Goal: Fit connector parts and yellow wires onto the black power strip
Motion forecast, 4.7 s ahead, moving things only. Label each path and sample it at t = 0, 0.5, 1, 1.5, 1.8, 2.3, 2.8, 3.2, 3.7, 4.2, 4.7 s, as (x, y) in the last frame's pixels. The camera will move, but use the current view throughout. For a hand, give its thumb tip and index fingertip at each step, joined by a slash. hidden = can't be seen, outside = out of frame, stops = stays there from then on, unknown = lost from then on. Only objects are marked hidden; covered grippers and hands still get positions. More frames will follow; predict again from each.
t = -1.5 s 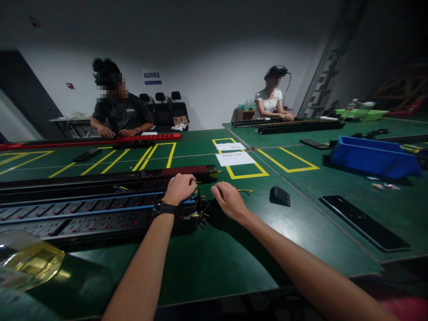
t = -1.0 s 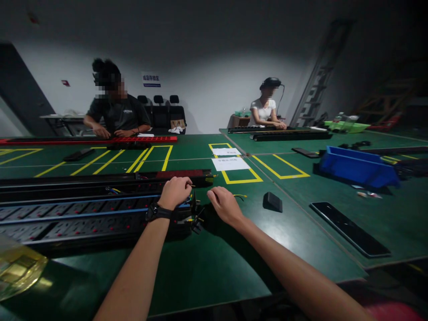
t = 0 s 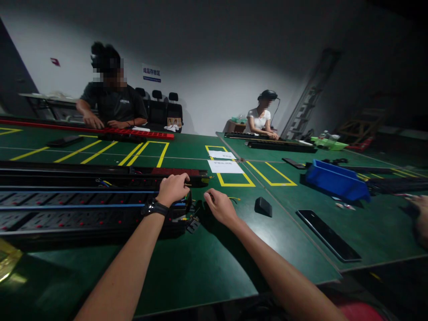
black connector housing: (263, 207) hidden hidden hidden hidden (245, 197) (244, 195) (241, 192) (237, 188) (233, 184) (206, 200)
right hand: (206, 194)/(205, 199) (237, 189)/(242, 182) (244, 194)/(245, 185) (242, 193)/(243, 189) (243, 195)/(242, 193) (245, 183)/(246, 181) (244, 188)/(246, 189) (239, 189)/(242, 192) (237, 191)/(239, 191) (237, 179)/(236, 184) (213, 200)/(208, 199)

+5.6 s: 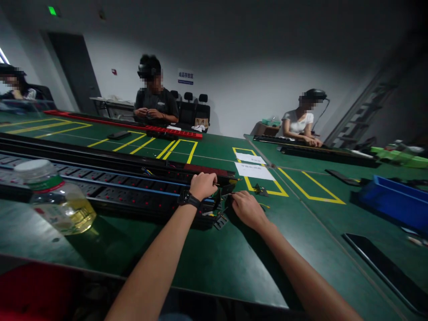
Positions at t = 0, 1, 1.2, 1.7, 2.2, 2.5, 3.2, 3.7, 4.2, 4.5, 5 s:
black connector housing: (229, 202) (224, 194) (223, 195) (224, 194) (223, 194) (221, 194) (221, 195) (217, 192) stops
short yellow wire: (263, 206) (263, 206) (263, 206) (263, 206) (263, 206) (263, 206) (263, 206) (244, 179) (242, 180) stops
left hand: (213, 186)/(215, 183) (214, 185)/(216, 184) (213, 185)/(216, 183) (214, 184)/(217, 184) (211, 178)/(213, 178) stops
right hand: (233, 200)/(228, 203) (228, 195)/(221, 189) (228, 196)/(222, 194) (224, 196)/(219, 188) (227, 195)/(218, 183) (226, 196)/(215, 183) (226, 200)/(214, 185) (252, 185)/(244, 181) (256, 200)/(250, 196) (250, 198)/(244, 196) (241, 184)/(243, 180)

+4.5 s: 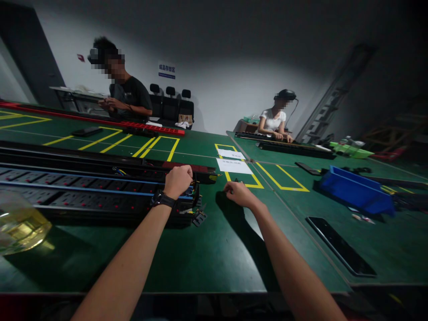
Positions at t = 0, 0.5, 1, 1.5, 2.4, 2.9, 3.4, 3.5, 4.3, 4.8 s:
small black connector with wires: (236, 187) (240, 185) (239, 184) (238, 183) (235, 184) (233, 183) (232, 183) (232, 182) (232, 179) (226, 175)
right hand: (229, 194)/(224, 191) (221, 181)/(223, 176) (223, 177)/(223, 173) (241, 179)/(238, 177) (234, 183)/(231, 185) (234, 187)/(233, 187) (225, 184)/(234, 188) (225, 184)/(233, 188) (232, 182)/(233, 184) (229, 178)/(227, 174)

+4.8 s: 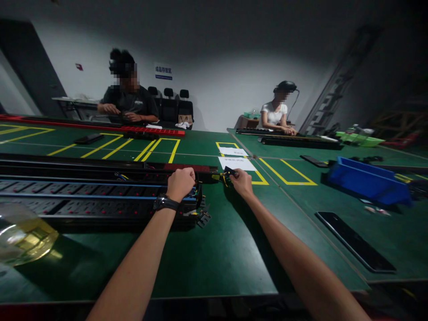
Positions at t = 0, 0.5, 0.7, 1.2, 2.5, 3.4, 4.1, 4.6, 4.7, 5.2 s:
small black connector with wires: (229, 173) (228, 172) (226, 173) (226, 175) (226, 178) (221, 179) stops
grey metal terminal piece: (204, 218) (204, 218) (204, 218) (204, 218) (204, 218) (203, 212) (203, 211) (195, 214) stops
right hand: (232, 176)/(230, 172) (230, 176)/(229, 174) (228, 176)/(227, 174) (227, 178)/(225, 176) (223, 182)/(223, 177) (208, 214)/(209, 214) (208, 208)/(209, 210) (212, 216)/(195, 216) (208, 215)/(195, 213) (208, 215)/(193, 219)

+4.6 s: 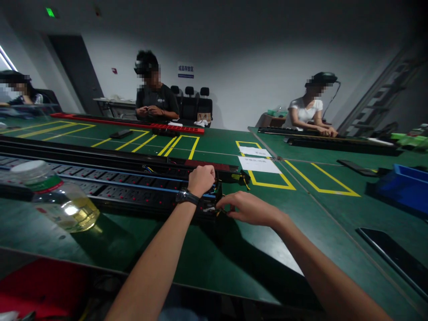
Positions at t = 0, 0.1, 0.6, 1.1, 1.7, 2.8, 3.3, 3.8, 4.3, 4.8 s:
black connector housing: (219, 189) (219, 189) (219, 189) (219, 189) (228, 194) (245, 197) (226, 196) (246, 200) stops
grey metal terminal piece: (213, 210) (212, 209) (210, 209) (212, 209) hidden (251, 211) stops
yellow wire with terminal: hidden hidden hidden hidden hidden hidden hidden (262, 202) (263, 186) (264, 184)
right hand: (231, 214)/(214, 211) (227, 213)/(214, 209) (227, 212)/(211, 214) (221, 205)/(218, 209) (227, 188)/(231, 194) (236, 179)/(239, 184) (223, 186)/(217, 180) (255, 176)/(253, 178) (271, 184)/(269, 189) (271, 183)/(272, 185)

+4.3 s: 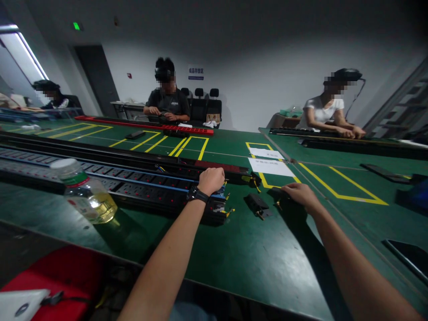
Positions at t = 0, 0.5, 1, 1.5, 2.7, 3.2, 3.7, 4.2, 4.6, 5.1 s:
black connector housing: (256, 204) (256, 204) (256, 204) (262, 205) (264, 209) (280, 211) (279, 211) (279, 211) (279, 215) (284, 220)
yellow wire with terminal: (276, 188) (276, 187) (264, 182) (263, 181) (256, 178) (292, 188) (301, 222) (301, 225) (299, 223) (308, 233)
left hand: (221, 175)/(224, 178) (225, 178)/(223, 180) (220, 170)/(221, 171) (258, 201)/(260, 203) (262, 206)/(259, 206) (277, 217)/(281, 211) (263, 234)/(267, 231) (225, 226)/(225, 230) stops
right hand: (284, 187)/(281, 192) (284, 186)/(284, 188) (261, 180)/(254, 178) (268, 181)/(268, 187) (257, 182)/(256, 184) (290, 190)/(289, 194) (301, 229)/(300, 225) (301, 232)/(297, 229) (284, 221)/(279, 217) (254, 213)/(247, 209)

